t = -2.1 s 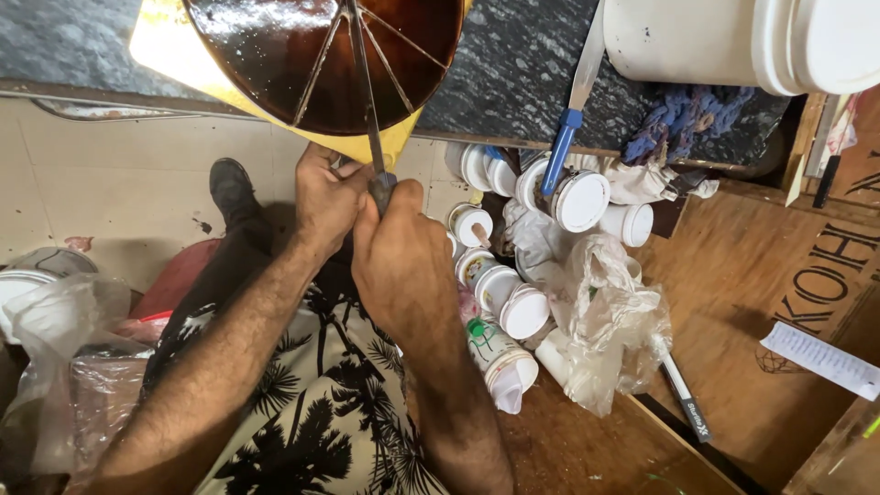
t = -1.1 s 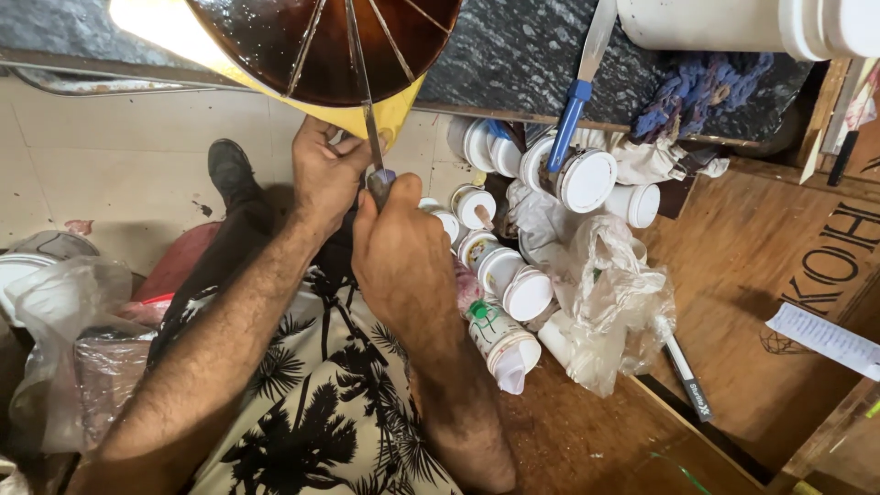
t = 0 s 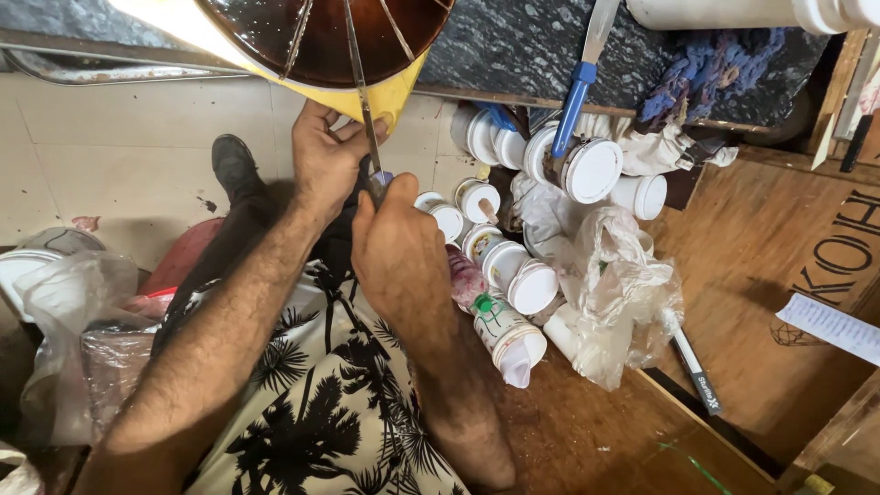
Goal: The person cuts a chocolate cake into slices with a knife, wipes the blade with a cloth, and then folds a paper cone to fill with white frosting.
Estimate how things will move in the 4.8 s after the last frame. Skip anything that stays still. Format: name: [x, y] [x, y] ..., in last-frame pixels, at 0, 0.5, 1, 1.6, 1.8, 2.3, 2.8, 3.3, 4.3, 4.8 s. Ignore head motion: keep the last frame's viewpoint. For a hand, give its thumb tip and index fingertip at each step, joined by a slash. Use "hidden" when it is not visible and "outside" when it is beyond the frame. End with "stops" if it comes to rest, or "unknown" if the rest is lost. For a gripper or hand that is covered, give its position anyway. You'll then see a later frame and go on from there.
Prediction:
chocolate-glazed cake on gold board: [322, 14] [322, 14] [322, 14] [322, 14] [322, 14] [322, 14] [322, 14] [322, 14] [322, 14] outside
long serrated knife with dark handle: [360, 80] [353, 67] [353, 50] [353, 68] [355, 85] [356, 135] [365, 186] [467, 262] [563, 98] [634, 133]
left hand: [382, 124]/[362, 90] [378, 129]/[360, 93] [279, 145]/[269, 116] [147, 114]/[118, 100] [135, 107]/[107, 93] [152, 110]/[105, 79] [145, 99]/[93, 59] [138, 65]/[136, 55] [99, 64]/[148, 73] [126, 55]/[159, 57]
right hand: [361, 197]/[391, 204] [347, 165]/[381, 160] [338, 147]/[371, 137] [349, 175]/[377, 176] [350, 195]/[379, 195] [357, 238]/[379, 240] [371, 296]/[389, 296] [433, 367]/[441, 368] [375, 178]/[408, 158] [425, 169]/[453, 165]

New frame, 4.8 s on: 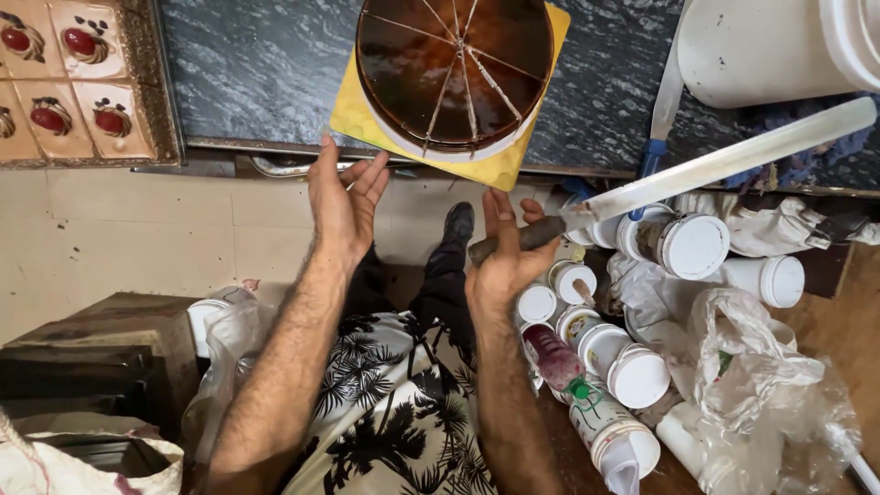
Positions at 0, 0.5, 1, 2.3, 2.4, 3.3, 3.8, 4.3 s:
chocolate-glazed cake on gold board: [454, 66] [468, 57] [446, 68] [431, 75] [432, 76] [430, 101] stops
long serrated knife with dark handle: [687, 176] [715, 171] [706, 160] [449, 39] [448, 40] [445, 49] [445, 62] [450, 99]
left hand: [321, 143]/[334, 147] [332, 118]/[335, 121] [348, 148]/[358, 140] [416, 184]/[411, 162] stops
right hand: [505, 214]/[528, 211] [530, 207]/[552, 203] [528, 203]/[551, 196] [439, 129]/[462, 135] [438, 127]/[461, 132] [435, 128]/[460, 134] [436, 142]/[463, 151] [444, 184]/[466, 194]

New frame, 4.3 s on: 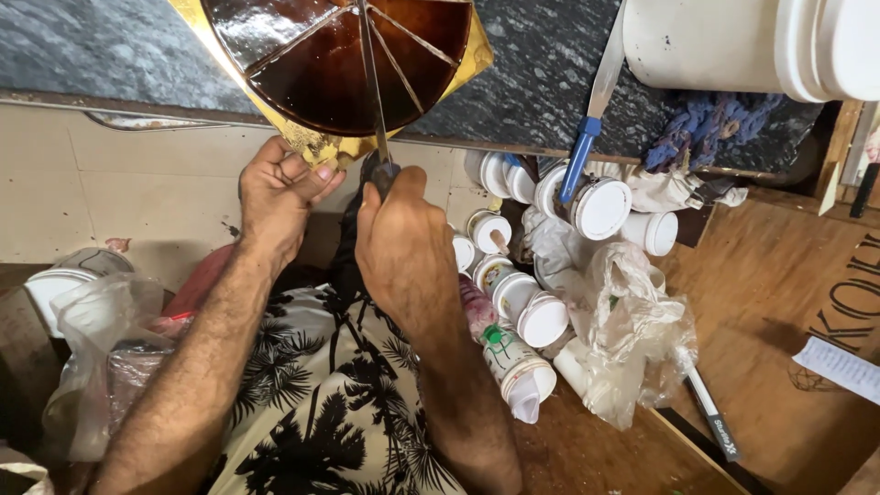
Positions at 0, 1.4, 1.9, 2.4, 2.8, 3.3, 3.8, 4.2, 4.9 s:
chocolate-glazed cake on gold board: [338, 34] [338, 34] [338, 34] [338, 34] [338, 34] [338, 34] [338, 34] [332, 40] [375, 22]
long serrated knife with dark handle: [371, 76] [366, 96] [371, 131] [364, 109] [361, 102] [365, 140] [368, 189] [395, 287] [451, 40]
left hand: [326, 167]/[318, 141] [323, 169]/[314, 145] [326, 171]/[316, 142] [325, 171]/[315, 146] [325, 172]/[315, 147] [324, 171]/[319, 147] [326, 171]/[320, 146] [319, 177]/[311, 149] [410, 171]/[394, 150]
right hand: [367, 190]/[394, 199] [360, 197]/[387, 198] [368, 236]/[396, 241] [355, 202]/[382, 199] [351, 197]/[376, 193] [357, 233]/[384, 228] [364, 281]/[384, 282] [412, 390]/[425, 384] [424, 195]/[447, 190]

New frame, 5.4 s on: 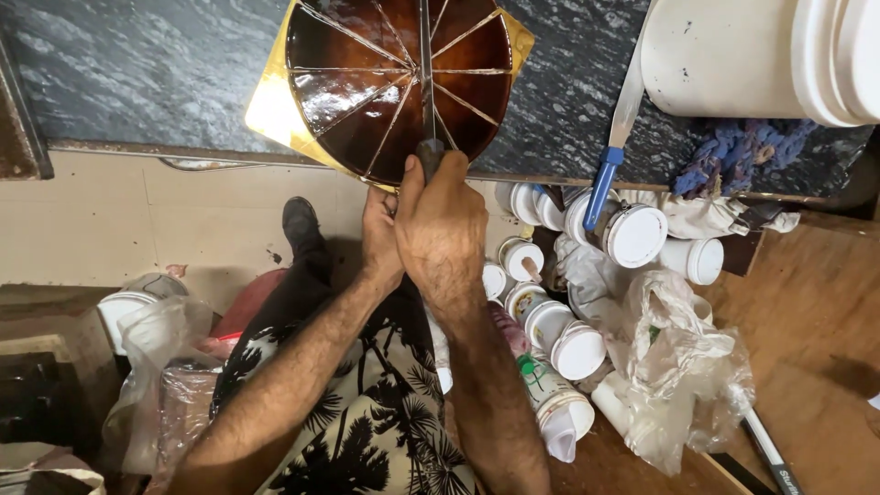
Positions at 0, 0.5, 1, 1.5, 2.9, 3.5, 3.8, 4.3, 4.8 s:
long serrated knife with dark handle: [426, 62] [421, 70] [421, 86] [426, 142] [418, 153] [425, 180] [421, 175] [417, 158] [415, 149]
left hand: [427, 200]/[410, 176] [426, 201]/[411, 177] [412, 185]/[413, 173] [429, 215]/[405, 171] [422, 210]/[403, 171] [437, 212]/[409, 175] [436, 213]/[409, 176] [409, 204]/[406, 175] [396, 247]/[401, 196]
right hand: [412, 163]/[434, 172] [407, 161]/[432, 169] [406, 175]/[437, 182] [420, 241]/[445, 248] [411, 232]/[435, 231] [417, 271]/[440, 275] [410, 259]/[435, 265] [403, 238]/[429, 234] [402, 237]/[428, 226]

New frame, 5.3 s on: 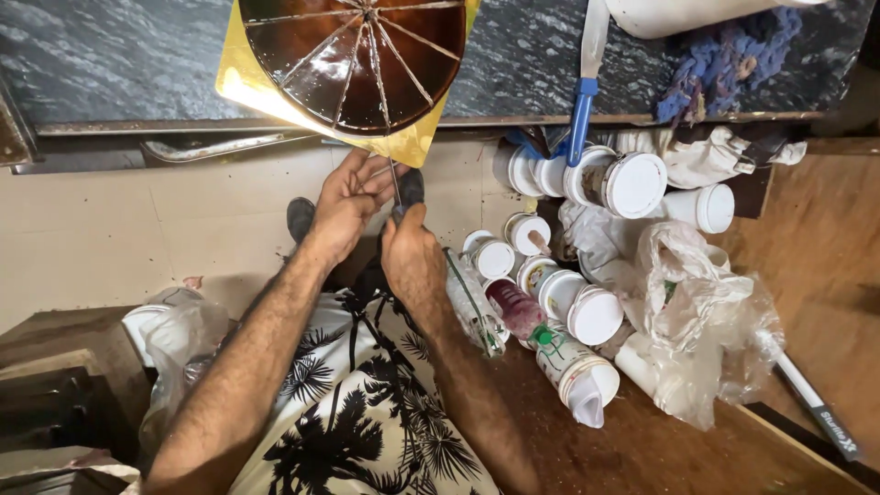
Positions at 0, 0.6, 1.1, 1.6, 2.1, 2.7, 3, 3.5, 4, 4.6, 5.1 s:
chocolate-glazed cake on gold board: [353, 36] [358, 35] outside outside stops
long serrated knife with dark handle: [388, 138] [456, 323] [562, 305] [720, 348] [848, 127] [782, 120] [777, 199] [848, 84] [760, 161] [877, 12] outside
blue cloth rag: [729, 60] [729, 60] [729, 60] [729, 60] [765, 28] [763, 79] [773, 31] [822, 12] stops
white frosting bucket: [687, 12] [687, 12] [687, 12] [687, 12] [687, 12] [687, 12] [687, 12] [687, 12] [687, 12] outside outside
left hand: [374, 212]/[381, 136] [391, 201]/[386, 146] [312, 161]/[308, 139] [302, 166]/[303, 161] [758, 86]/[801, 26] [805, 70]/[782, 62] [818, 16]/outside outside/[878, 97] outside outside outside
right hand: [388, 223]/[413, 220] [456, 388]/[471, 383] [492, 399]/[507, 394] [646, 376]/[648, 368] [756, 239]/[765, 239] [759, 212]/[774, 209] [770, 289]/[782, 285] [794, 199]/[808, 196] [730, 244]/[743, 244] [860, 63]/[854, 68] outside

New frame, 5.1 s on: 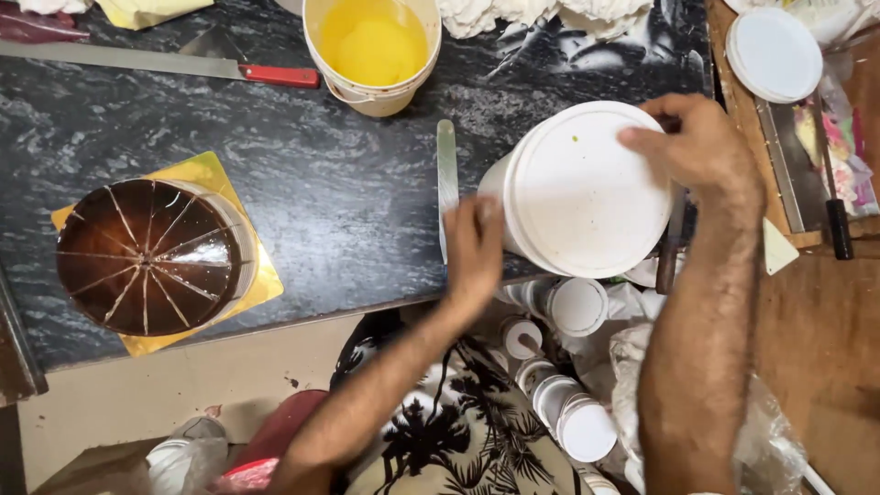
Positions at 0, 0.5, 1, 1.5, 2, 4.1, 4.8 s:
white frosting bucket: [567, 199] [568, 213] [548, 205] [542, 196] [541, 184] [500, 215] [500, 215]
round white bucket lid: [591, 188] [585, 197] [676, 277] [716, 200] [700, 204] hidden hidden
white parchment paper sheet: hidden hidden hidden hidden hidden [247, 350] [318, 434]
left hand: [505, 214]/[498, 201] [534, 123]/[538, 143] [524, 122]/[514, 134] [441, 285]/[421, 266] [461, 321]/[446, 298] [243, 369]/[248, 379] [339, 462]/[336, 441]
right hand: [627, 135]/[643, 126] [607, 76]/[624, 89] [786, 230]/[777, 245] [746, 223]/[728, 240] [604, 195]/[625, 175] [387, 402]/[388, 386] [364, 457]/[366, 449]

